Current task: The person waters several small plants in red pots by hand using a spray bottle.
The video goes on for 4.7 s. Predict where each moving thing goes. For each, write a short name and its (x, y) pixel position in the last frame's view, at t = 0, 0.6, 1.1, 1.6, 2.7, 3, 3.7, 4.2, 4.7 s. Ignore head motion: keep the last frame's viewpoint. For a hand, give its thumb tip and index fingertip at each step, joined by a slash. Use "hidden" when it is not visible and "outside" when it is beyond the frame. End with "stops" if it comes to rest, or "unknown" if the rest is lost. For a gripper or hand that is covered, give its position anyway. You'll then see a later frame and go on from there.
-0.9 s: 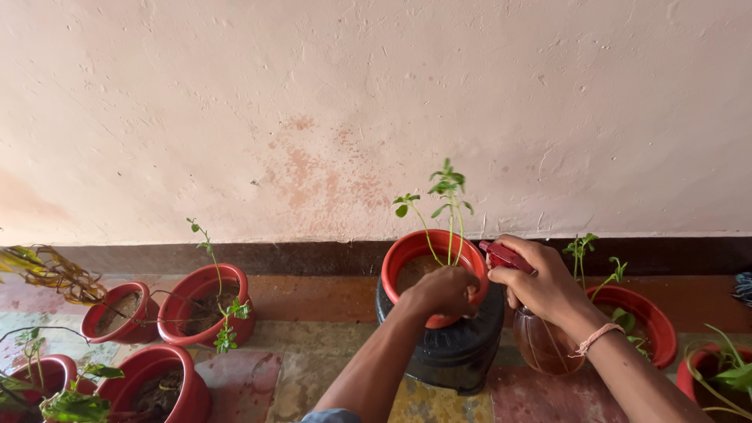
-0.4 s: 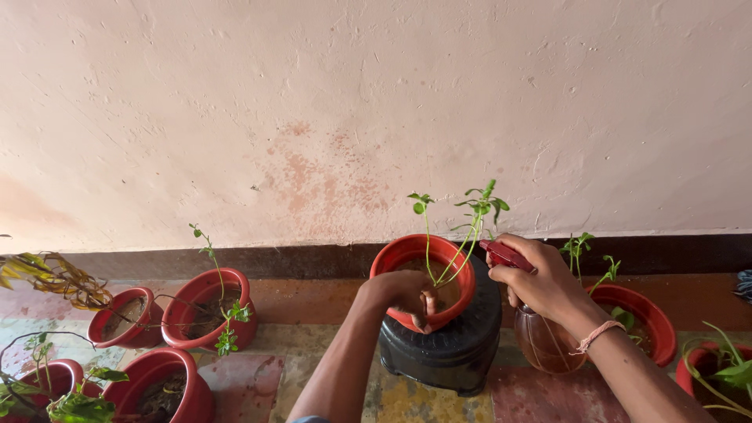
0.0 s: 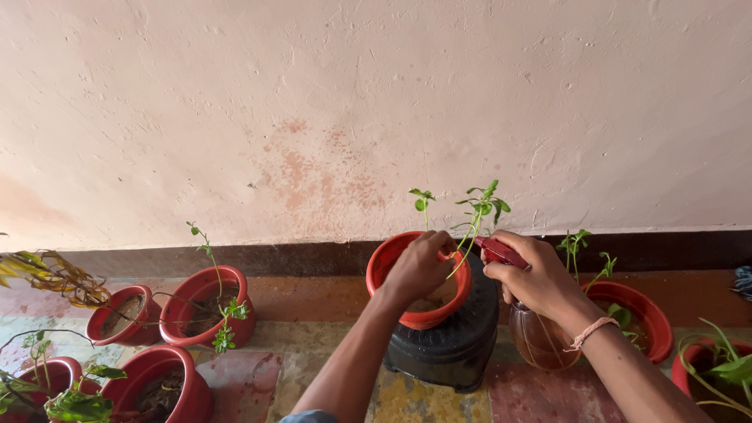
brown spray bottle with red trigger head: (535, 313) (535, 316) (529, 312) (534, 312) (543, 308) (531, 303) (530, 302) (525, 298) (536, 305)
left hand: (452, 262)/(451, 249) (467, 264)/(449, 241) (444, 240)/(437, 240) (441, 238)/(429, 229) (432, 236)/(426, 217) stops
right hand: (487, 268)/(486, 254) (487, 271)/(491, 271) (484, 271)/(486, 259) (485, 268)/(485, 262) (494, 260)/(505, 233) (489, 261)/(490, 253) (487, 257)/(488, 248) (486, 256)/(488, 252) (494, 256)/(497, 233)

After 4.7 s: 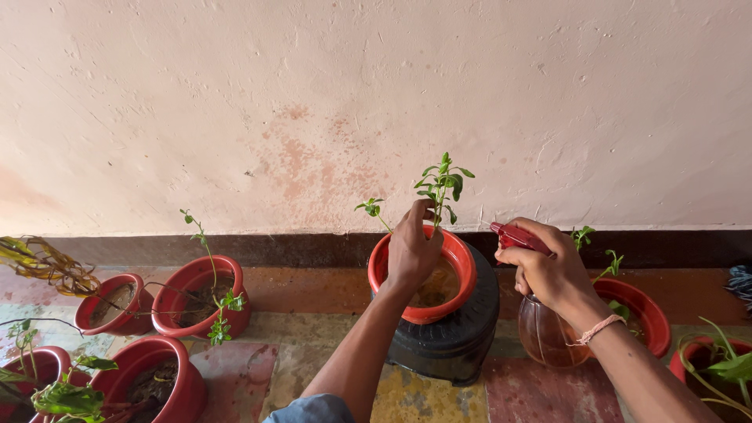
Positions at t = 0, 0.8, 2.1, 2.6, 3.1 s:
right hand: (503, 252)/(507, 228) (503, 249)/(499, 241) (504, 244)/(506, 239) (503, 244)/(506, 242) (505, 251)/(505, 233)

